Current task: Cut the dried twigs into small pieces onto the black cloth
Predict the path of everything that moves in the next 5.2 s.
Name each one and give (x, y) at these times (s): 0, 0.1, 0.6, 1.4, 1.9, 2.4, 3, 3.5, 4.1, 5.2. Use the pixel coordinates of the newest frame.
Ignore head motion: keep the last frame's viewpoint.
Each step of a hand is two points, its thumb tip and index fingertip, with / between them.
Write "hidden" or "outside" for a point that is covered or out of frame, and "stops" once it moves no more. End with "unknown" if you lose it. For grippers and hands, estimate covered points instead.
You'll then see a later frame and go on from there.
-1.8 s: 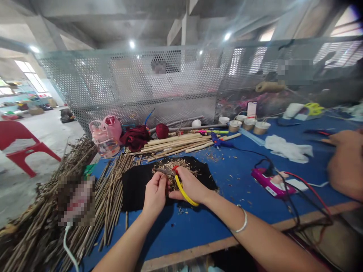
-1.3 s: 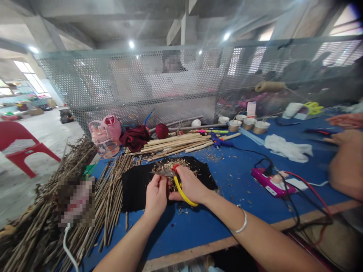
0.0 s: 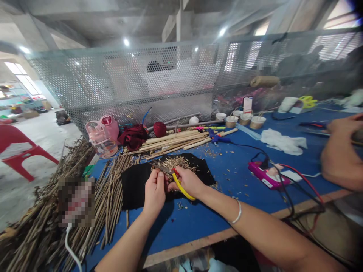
scissors with red and yellow handles: (174, 175) (173, 175) (174, 176) (174, 173) (173, 172) (173, 175) (180, 164) (223, 189) (203, 202) (187, 150)
dried brown twig: (128, 218) (128, 218) (128, 218) (128, 218) (128, 218) (128, 218) (128, 218) (125, 208) (123, 196) (178, 193)
left hand: (164, 171)/(166, 178) (162, 171)/(164, 176) (164, 172)/(167, 174) (162, 170)/(163, 174) (162, 171)/(163, 173) (162, 173)/(165, 174) (166, 175)/(164, 181) (144, 195)/(141, 188) (127, 209)/(117, 196) (184, 177)/(186, 181)
right hand: (167, 188)/(176, 179) (167, 185)/(176, 179) (166, 192)/(173, 177) (168, 186)/(177, 175) (168, 190)/(175, 175) (167, 191)/(176, 179) (174, 174)/(183, 171) (212, 190)/(214, 194) (197, 215)/(200, 204) (175, 161)/(182, 158)

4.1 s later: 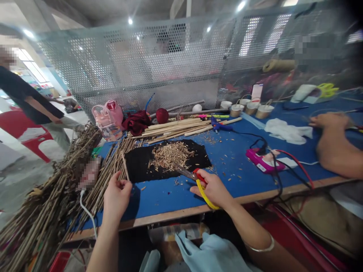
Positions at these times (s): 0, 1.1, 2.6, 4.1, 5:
scissors with red and yellow handles: (197, 179) (186, 133) (180, 153) (179, 156) (172, 151)
dried brown twig: (126, 169) (174, 168) (183, 167) (183, 172) (172, 173)
left hand: (130, 181)/(122, 172) (181, 157)/(183, 161) (177, 154)/(177, 155) (176, 156)/(174, 165) (167, 151)/(169, 158)
right hand: (190, 189)/(195, 181) (174, 143)/(181, 141) (176, 168)/(180, 156) (174, 170)/(181, 159) (169, 167)/(175, 153)

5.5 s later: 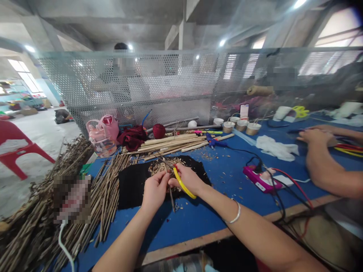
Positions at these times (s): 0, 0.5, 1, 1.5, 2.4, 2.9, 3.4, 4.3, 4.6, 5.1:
left hand: (171, 174)/(174, 176) (170, 176)/(174, 176) (169, 174)/(173, 173) (171, 174)/(175, 173) (170, 173)/(171, 176) (171, 174)/(169, 177) (171, 174)/(168, 179) (169, 175)/(166, 178) (169, 174)/(168, 177) (172, 175)/(173, 179)

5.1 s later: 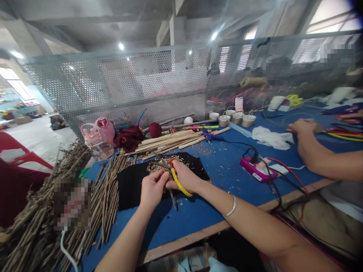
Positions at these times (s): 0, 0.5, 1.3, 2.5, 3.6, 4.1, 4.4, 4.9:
scissors with red and yellow handles: (172, 168) (171, 169) (170, 170) (170, 169) (171, 169) (171, 170) (170, 168) (167, 162)
dried brown twig: (171, 192) (171, 191) (169, 190) (168, 194) (169, 190) (168, 191) (168, 190) (164, 186)
left hand: (169, 172)/(171, 176) (167, 172)/(170, 175) (165, 171)/(168, 180) (166, 171)/(164, 172) (165, 171)/(167, 172) (166, 172)/(168, 178) (165, 172)/(167, 175) (161, 169)/(162, 171)
right hand: (164, 186)/(171, 170) (164, 182)/(172, 176) (164, 187)/(172, 175) (165, 191)/(170, 171) (165, 182)/(171, 176) (163, 184)/(170, 173) (164, 180)/(171, 175) (162, 170)/(170, 167)

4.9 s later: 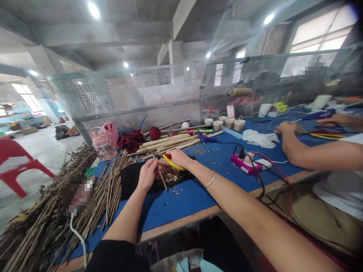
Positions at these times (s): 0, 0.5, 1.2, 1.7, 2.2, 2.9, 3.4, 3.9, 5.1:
dried brown twig: (162, 176) (160, 177) (159, 178) (158, 178) (160, 170) (158, 176) (156, 175) (157, 174) (152, 176)
left hand: (159, 161)/(160, 164) (159, 160)/(161, 163) (158, 160)/(160, 163) (156, 161)/(158, 166) (163, 155)/(163, 156) (158, 160)/(159, 159) (158, 159)/(158, 160) (160, 161)/(162, 162) (156, 161)/(158, 165)
right hand: (160, 164)/(167, 162) (162, 171)/(164, 159) (157, 174)/(164, 164) (156, 170)/(164, 166) (162, 167)/(167, 158) (156, 172)/(164, 163) (159, 166)/(167, 164) (161, 169)/(167, 158) (162, 165)/(169, 160)

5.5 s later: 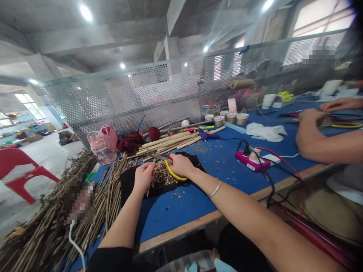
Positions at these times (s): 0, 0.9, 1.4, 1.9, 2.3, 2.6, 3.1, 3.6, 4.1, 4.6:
scissors with red and yellow handles: (166, 160) (166, 164) (168, 162) (168, 165) (176, 142) (189, 144) (197, 140) (186, 149) (182, 152) (179, 155)
dried brown twig: (151, 180) (147, 176) (147, 169) (142, 173) (147, 170) (155, 180) (148, 174) (146, 162) (138, 167) (132, 174)
left hand: (155, 164)/(157, 167) (153, 168)/(153, 171) (149, 165)/(148, 169) (145, 157)/(145, 164) (158, 166)/(157, 172) (166, 171)/(167, 178) (155, 162)/(158, 167) (154, 160)/(156, 164) (142, 166)/(144, 170) (135, 174)/(130, 172)
right hand: (168, 165)/(170, 162) (170, 171)/(172, 169) (171, 171)/(177, 171) (169, 167)/(165, 177) (178, 146)/(172, 151) (184, 148)/(182, 150) (187, 145)/(189, 147) (182, 154)/(181, 154) (177, 157)/(176, 154) (174, 162)/(176, 158)

